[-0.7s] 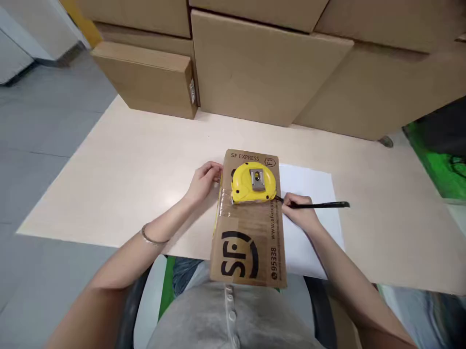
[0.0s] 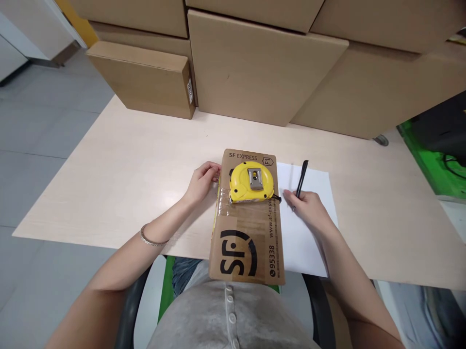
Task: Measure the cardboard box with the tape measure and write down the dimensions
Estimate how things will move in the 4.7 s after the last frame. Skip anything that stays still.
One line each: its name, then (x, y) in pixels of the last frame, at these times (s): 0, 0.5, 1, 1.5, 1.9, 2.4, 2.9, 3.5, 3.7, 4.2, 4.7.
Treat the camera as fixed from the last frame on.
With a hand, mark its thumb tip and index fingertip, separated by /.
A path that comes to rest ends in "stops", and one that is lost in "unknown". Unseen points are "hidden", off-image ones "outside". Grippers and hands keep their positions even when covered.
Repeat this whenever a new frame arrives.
SF Express cardboard box with yellow tape: (248, 218) (248, 218) (248, 214) (212, 193) (208, 190) (233, 172) (231, 194) (236, 200) (240, 197) stops
yellow tape measure: (251, 182) (251, 182) (255, 181) (300, 162) (265, 162) (319, 192) (300, 240) (214, 161) (201, 162) (293, 171) (306, 176)
black pen: (301, 182) (288, 203) stops
left hand: (218, 168)/(222, 171) (217, 167)/(221, 170) (226, 218)/(234, 167) (185, 180)/(196, 165) (147, 207)/(181, 181) (168, 149)/(190, 142) (203, 156)/(212, 151) (205, 183)/(205, 153) (203, 182)/(205, 156) (204, 183)/(212, 163) (203, 183)/(212, 163)
right hand: (283, 190)/(294, 208) (300, 176)/(306, 188) (248, 211)/(248, 167) (290, 172)/(283, 157) (257, 171)/(254, 155) (301, 201)/(311, 181) (289, 260)/(294, 236) (200, 178)/(207, 159) (194, 173)/(183, 155) (281, 182)/(280, 164) (295, 186)/(297, 168)

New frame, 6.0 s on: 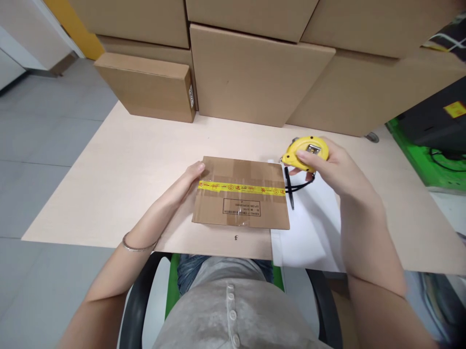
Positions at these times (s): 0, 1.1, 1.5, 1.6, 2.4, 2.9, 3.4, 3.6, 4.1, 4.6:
SF Express cardboard box with yellow tape: (242, 193) (251, 188) (250, 188) (251, 186) (250, 182) (248, 182) (247, 197) (260, 200) (255, 205) (256, 201)
yellow tape measure: (306, 153) (238, 159) (228, 159) (258, 159) (334, 170) (291, 145) (286, 147) (269, 135) (250, 145) (307, 152)
left hand: (204, 163)/(220, 165) (216, 215)/(206, 150) (214, 216)/(202, 156) (215, 215)/(211, 164) (214, 214)/(210, 168) (204, 233)/(201, 156) (228, 260)/(233, 217) (237, 244)/(244, 197) (243, 189)/(243, 143) (240, 188)/(246, 148)
right hand: (293, 150)/(294, 150) (228, 179)/(212, 145) (225, 174)/(208, 156) (250, 175)/(239, 154) (314, 185)/(328, 158) (270, 165)/(283, 123) (272, 152)/(290, 133) (257, 147)/(266, 124) (240, 160)/(236, 129) (294, 165)/(299, 142)

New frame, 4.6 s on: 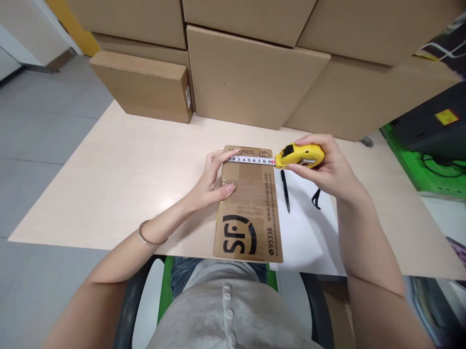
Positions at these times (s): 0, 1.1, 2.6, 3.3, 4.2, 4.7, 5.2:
SF Express cardboard box with yellow tape: (248, 205) (228, 199) (235, 201) stops
yellow tape measure: (301, 156) (238, 174) (234, 181) stops
black pen: (285, 191) (285, 191) (317, 203) (311, 205) (311, 203) (309, 203) (306, 202)
left hand: (233, 191)/(239, 151) (197, 181)/(195, 159) (213, 188)/(209, 163) stops
right hand: (287, 168)/(292, 146) (236, 171)/(232, 162) (276, 199)/(288, 206) (270, 207)/(286, 213) (274, 208)/(287, 212) stops

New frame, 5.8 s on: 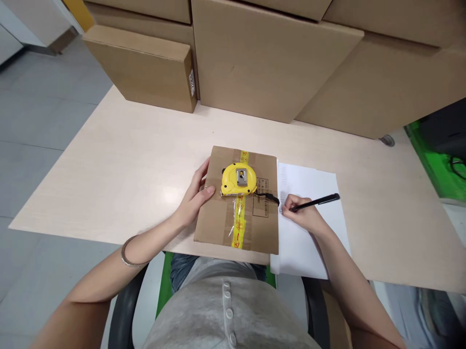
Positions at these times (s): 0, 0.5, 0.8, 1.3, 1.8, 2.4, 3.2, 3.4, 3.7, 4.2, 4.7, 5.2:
SF Express cardboard box with yellow tape: (239, 201) (239, 200) (240, 199) (239, 200) (224, 189) (238, 190) (238, 197) (239, 197) (237, 197) (238, 191) stops
yellow tape measure: (239, 179) (239, 179) (239, 179) (257, 168) (292, 166) (314, 200) (206, 153) (205, 152) (230, 155) (310, 175) (312, 176) (286, 164)
black pen: (314, 202) (302, 184) (292, 194) stops
left hand: (214, 188)/(213, 159) (214, 188)/(212, 159) (210, 190)/(209, 160) (218, 245)/(217, 216) (175, 204)/(160, 164) (204, 182)/(209, 144) (202, 178)/(191, 137) (202, 178)/(197, 140) (203, 179)/(209, 149) (203, 179)/(213, 155) (202, 179)/(213, 156) (204, 180)/(201, 141)
right hand: (280, 209)/(291, 213) (296, 193)/(304, 206) (267, 178)/(271, 153) (240, 180)/(253, 155) (279, 168)/(284, 160) (287, 207)/(316, 181) (199, 163)/(200, 151) (199, 163)/(197, 150) (220, 166)/(220, 151) (295, 184)/(301, 168) (295, 184)/(301, 167) (263, 175)/(273, 155)

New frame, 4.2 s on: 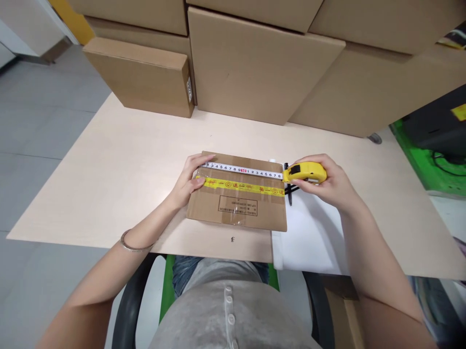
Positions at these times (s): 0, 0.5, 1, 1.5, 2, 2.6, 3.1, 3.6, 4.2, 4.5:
SF Express cardboard box with yellow tape: (238, 191) (239, 192) (238, 191) (235, 196) (248, 181) (244, 185) (243, 184) (246, 184) (247, 179) (247, 179)
yellow tape measure: (306, 173) (307, 173) (283, 162) (308, 177) (341, 211) (217, 155) (203, 155) (243, 159) (336, 169) (333, 167)
left hand: (204, 181)/(212, 157) (204, 180)/(213, 158) (204, 182)/(200, 145) (203, 160)/(226, 169) (198, 201)/(203, 168) (203, 210)/(193, 144) (205, 210)/(196, 155) (203, 211)/(204, 163) (202, 208)/(204, 166) (203, 213)/(204, 166)
right hand: (292, 182)/(296, 167) (292, 182)/(297, 166) (262, 174)/(270, 155) (304, 161)/(303, 166) (336, 204)/(340, 194) (203, 171)/(205, 147) (191, 170)/(195, 152) (230, 173)/(230, 155) (315, 179)/(323, 162) (311, 179)/(321, 161)

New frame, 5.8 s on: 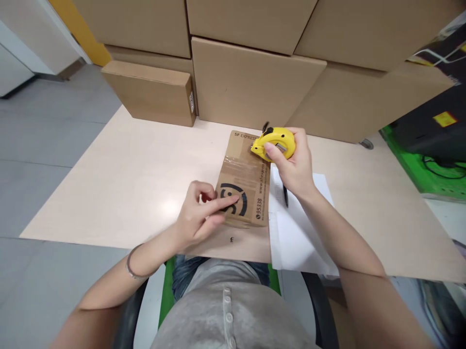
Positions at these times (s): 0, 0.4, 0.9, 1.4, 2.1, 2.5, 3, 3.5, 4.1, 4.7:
SF Express cardboard box with yellow tape: (244, 179) (242, 181) (243, 186) (242, 187) (243, 186) (243, 186) (225, 182) (229, 199) stops
yellow tape measure: (275, 144) (274, 148) (258, 148) (244, 149) (293, 157) (293, 156) (277, 143) (238, 177) stops
black pen: (285, 194) (285, 194) (285, 194) (285, 194) (285, 194) (285, 194) (285, 194) (285, 194) (285, 185) (297, 180)
left hand: (221, 216)/(241, 191) (226, 179)/(234, 146) (226, 180)/(228, 154) (226, 177)/(231, 144) (224, 178)/(238, 156) (224, 177)/(239, 154) (205, 169)/(201, 136) (199, 179)/(207, 169) (207, 187)/(211, 178) (208, 187)/(211, 176)
right hand: (265, 145)/(277, 135) (265, 147)/(274, 136) (246, 152)/(255, 137) (232, 159)/(236, 142) (278, 168)/(287, 152) (279, 165)/(286, 150) (264, 151)/(267, 128) (230, 176)/(230, 165) (278, 161)/(285, 169) (289, 179)/(291, 192)

